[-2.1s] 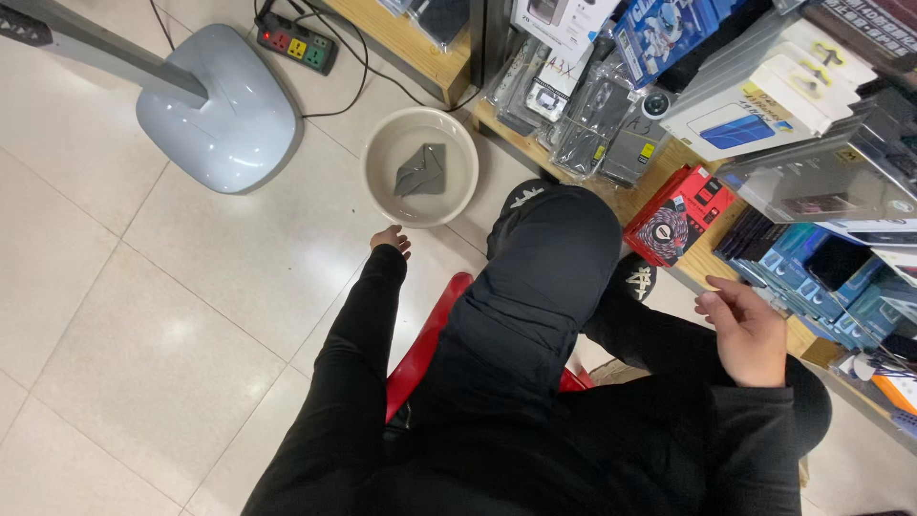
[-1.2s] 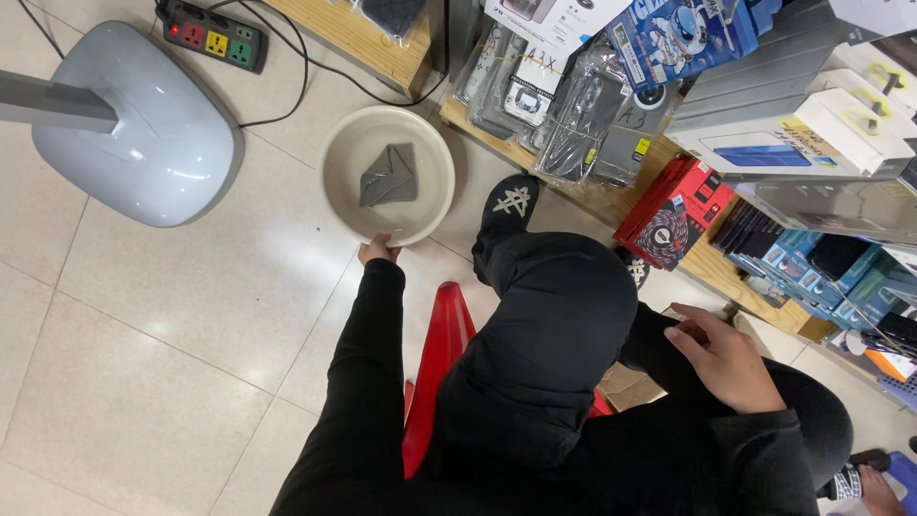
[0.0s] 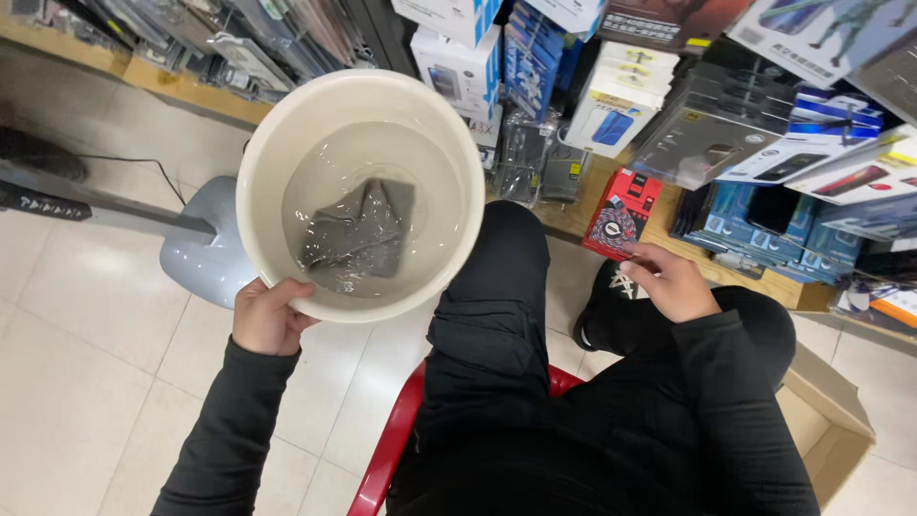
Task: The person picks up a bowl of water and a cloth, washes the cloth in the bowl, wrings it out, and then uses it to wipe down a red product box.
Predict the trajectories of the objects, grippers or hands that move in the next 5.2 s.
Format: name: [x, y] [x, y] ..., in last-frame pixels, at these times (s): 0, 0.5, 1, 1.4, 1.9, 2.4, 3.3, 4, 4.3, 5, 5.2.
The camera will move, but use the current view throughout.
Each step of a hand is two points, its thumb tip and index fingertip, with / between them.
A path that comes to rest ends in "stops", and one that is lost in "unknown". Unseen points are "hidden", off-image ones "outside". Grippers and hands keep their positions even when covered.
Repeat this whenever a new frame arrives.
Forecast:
cream plastic bowl: [361, 195] [572, 233] [617, 286] [616, 306] [622, 312] [610, 312] [619, 305] [602, 309] [607, 300] [615, 309] [621, 307]
gray cloth: [358, 232] [562, 252] [605, 294] [611, 314] [612, 321] [606, 319] [603, 309] [574, 313] [585, 311] [625, 316] [583, 326]
left hand: [311, 285]/[305, 268] [475, 280]/[474, 263] [528, 271]/[522, 256] [533, 258]/[528, 239] [545, 264]/[539, 238] [540, 284]/[542, 235] unknown
right hand: [624, 263]/[626, 247] [761, 244]/[762, 209] [707, 320]/[712, 316] [697, 367]/[690, 382] [695, 362]/[718, 392] [679, 202]/[674, 236] [694, 192]/[676, 235] [659, 251]/[678, 235] [512, 336]/[509, 324] [573, 323]/[577, 312] [596, 311]/[594, 291]

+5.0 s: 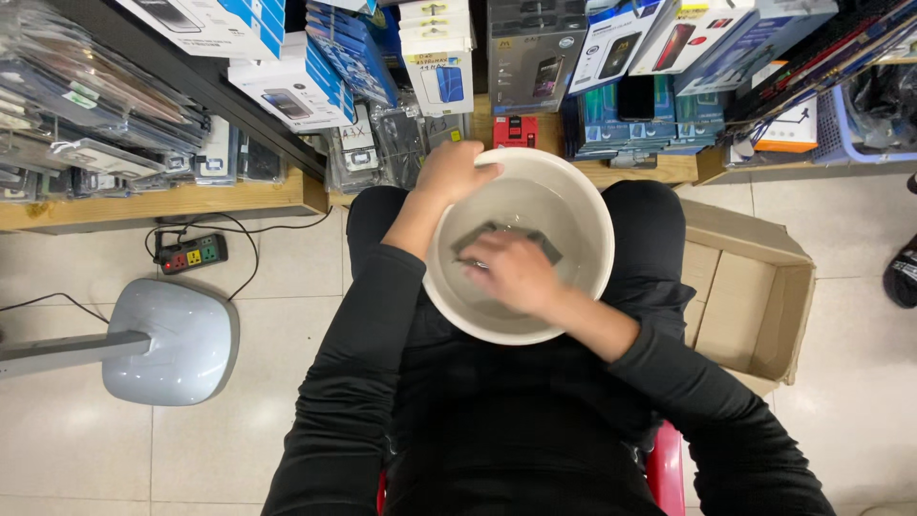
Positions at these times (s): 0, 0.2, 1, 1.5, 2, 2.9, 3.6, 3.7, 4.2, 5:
gray cloth: [513, 247] [504, 273] [525, 239] [525, 243] [516, 240] [508, 243] stops
left hand: [500, 167]/[475, 170] [497, 170]/[475, 168] [477, 177]/[480, 155] [491, 243]/[514, 227] [492, 235]/[495, 229] [501, 209]/[491, 212] [502, 191]/[511, 197] [508, 195]/[520, 205] [506, 221]/[490, 214] [506, 192]/[515, 201]
right hand: [463, 272]/[465, 262] [505, 254]/[498, 237] [497, 253]/[494, 244] [551, 212]/[543, 218] [535, 244]/[539, 219] [519, 228]/[525, 234] [513, 200]/[508, 220] [518, 195]/[510, 211] [524, 215]/[541, 210] [514, 199]/[508, 219]

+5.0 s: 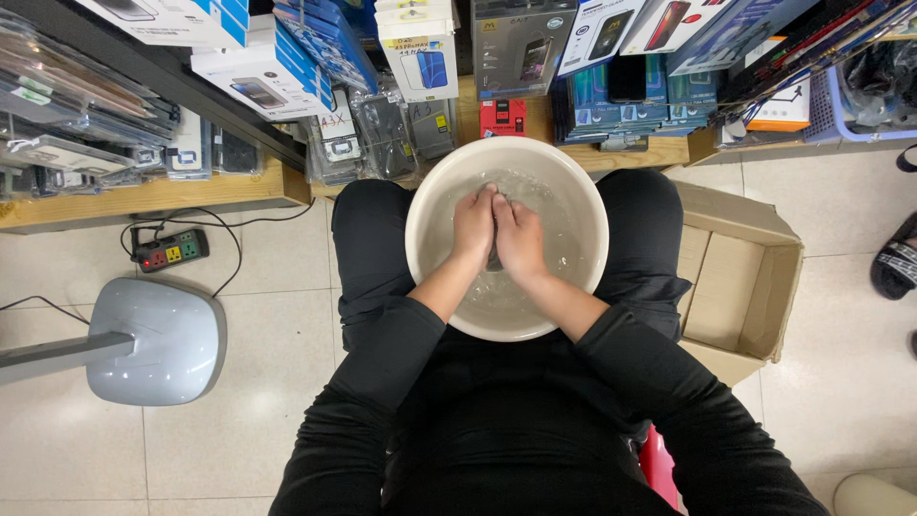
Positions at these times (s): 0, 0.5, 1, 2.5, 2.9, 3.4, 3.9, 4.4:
left hand: [492, 188]/[501, 197] [505, 194]/[518, 208] [500, 190]/[500, 198] [486, 189]/[498, 196] [487, 188]/[491, 194] [472, 213]/[465, 213] [489, 185]/[504, 198] [494, 196]/[509, 209]
right hand: [500, 196]/[494, 216] [516, 186]/[505, 201] [505, 195]/[500, 202] [497, 203]/[484, 224] [496, 199]/[491, 220] [525, 210]/[537, 209] [502, 194]/[493, 211] [508, 186]/[499, 198]

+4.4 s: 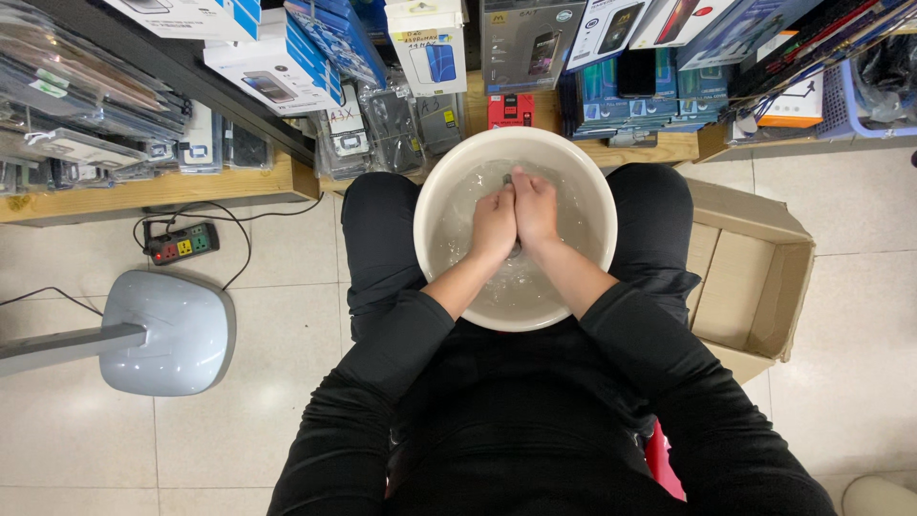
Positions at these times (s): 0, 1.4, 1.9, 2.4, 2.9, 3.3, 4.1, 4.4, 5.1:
gray cloth: [514, 221] [511, 224] [504, 230] [512, 223] [535, 188] [491, 208] [511, 220] [509, 230] [503, 227]
left hand: [499, 188]/[514, 201] [504, 186]/[511, 199] [493, 181]/[489, 188] [487, 222]/[471, 206] [501, 194]/[490, 193] [479, 161]/[489, 186] [483, 216]/[469, 211] [480, 214]/[473, 210] [496, 181]/[509, 193]
right hand: [513, 178]/[503, 190] [518, 181]/[509, 199] [513, 188]/[512, 206] [531, 199]/[547, 187] [540, 174]/[551, 171] [493, 206]/[480, 192] [535, 208]/[546, 197] [537, 224]/[553, 206] [508, 190]/[502, 211]

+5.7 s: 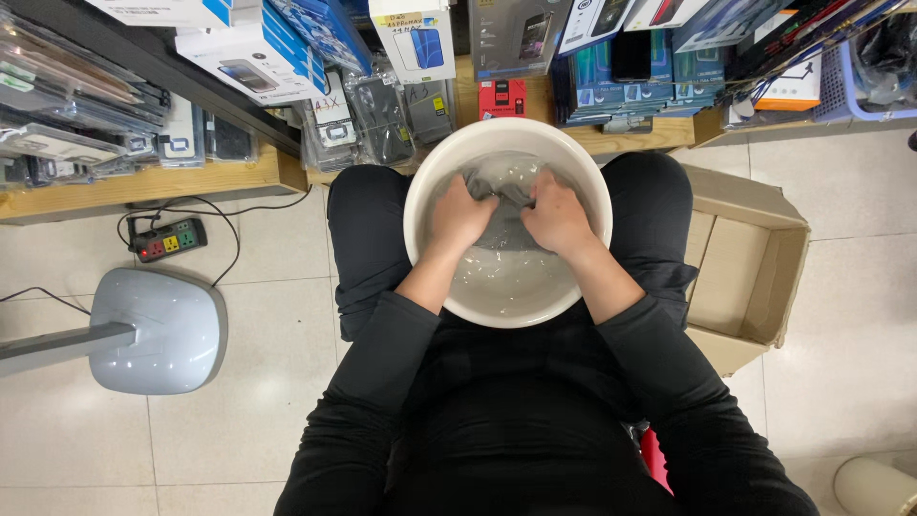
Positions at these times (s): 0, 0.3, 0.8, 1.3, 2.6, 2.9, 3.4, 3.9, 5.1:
gray cloth: [506, 212] [504, 227] [503, 213] [494, 215] [499, 210] [503, 209] [491, 211] [502, 211] [490, 226]
left hand: [499, 192]/[472, 185] [477, 201]/[468, 207] [481, 190]/[466, 191] [487, 164]/[501, 177] [487, 168]/[504, 189] [494, 169]/[511, 191] [489, 165]/[501, 179] [475, 200]/[467, 198] [495, 172]/[506, 192]
right hand: [526, 207]/[535, 196] [517, 215]/[529, 203] [528, 201]/[540, 177] [506, 176]/[494, 198] [506, 163]/[502, 183] [508, 164]/[500, 186] [497, 184]/[487, 203] [523, 200]/[533, 195] [496, 184]/[488, 205]

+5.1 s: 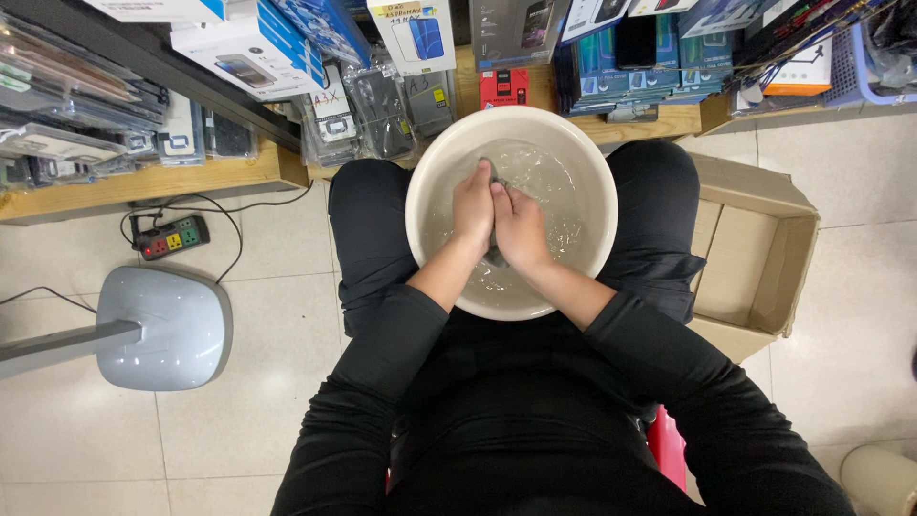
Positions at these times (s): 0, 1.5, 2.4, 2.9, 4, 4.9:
gray cloth: [494, 218] [509, 206] [505, 207] [514, 195] [503, 222] [509, 216]
left hand: [500, 163]/[510, 183] [500, 167]/[515, 180] [490, 208]/[469, 189] [489, 204]/[473, 188] [460, 215]/[474, 193] [487, 224]/[485, 183]
right hand: [501, 175]/[492, 196] [511, 151]/[505, 174] [525, 190]/[534, 178] [520, 159]/[514, 153] [531, 224]/[535, 215] [537, 215]/[538, 205]

